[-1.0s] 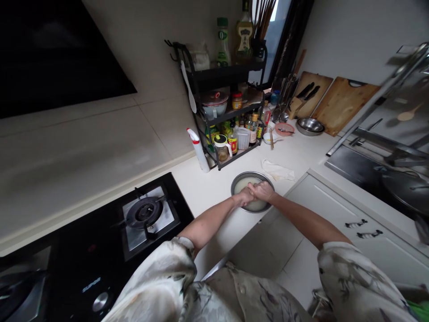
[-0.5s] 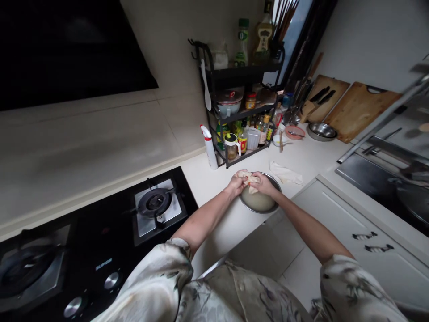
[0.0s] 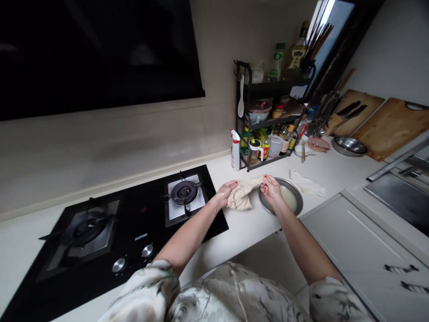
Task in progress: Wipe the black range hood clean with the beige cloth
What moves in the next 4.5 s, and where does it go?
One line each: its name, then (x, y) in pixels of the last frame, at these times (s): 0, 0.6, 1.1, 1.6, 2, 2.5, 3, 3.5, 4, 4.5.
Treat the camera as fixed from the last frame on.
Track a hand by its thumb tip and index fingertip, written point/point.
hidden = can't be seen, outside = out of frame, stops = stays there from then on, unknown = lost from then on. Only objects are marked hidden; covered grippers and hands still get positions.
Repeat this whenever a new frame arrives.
beige cloth: (243, 193) (181, 214) (158, 205) outside hidden hidden outside outside hidden hidden
left hand: (242, 184)/(240, 184) (186, 197)/(187, 197) (160, 226)/(161, 204) (63, 266)/(76, 259) (63, 280)/(83, 270) (80, 273)/(99, 263) (106, 258)/(116, 253) (108, 258)/(119, 253) (73, 279)/(92, 269) outside/(30, 314)
right hand: (261, 177)/(264, 178) (181, 205)/(182, 207) (142, 197)/(141, 198) unknown

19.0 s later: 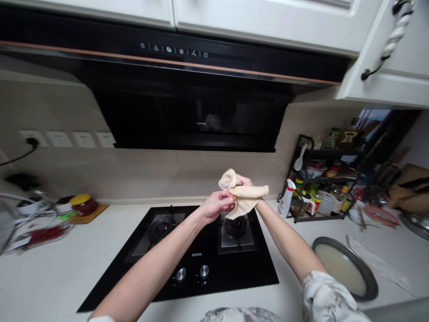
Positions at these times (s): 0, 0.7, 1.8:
beige cloth: (241, 193) (263, 145) (316, 96)
left hand: (236, 195)/(233, 196) (266, 144)/(261, 137) (321, 84)/(318, 85)
right hand: (229, 190)/(231, 186) (267, 219)/(265, 213) (372, 57)/(367, 53)

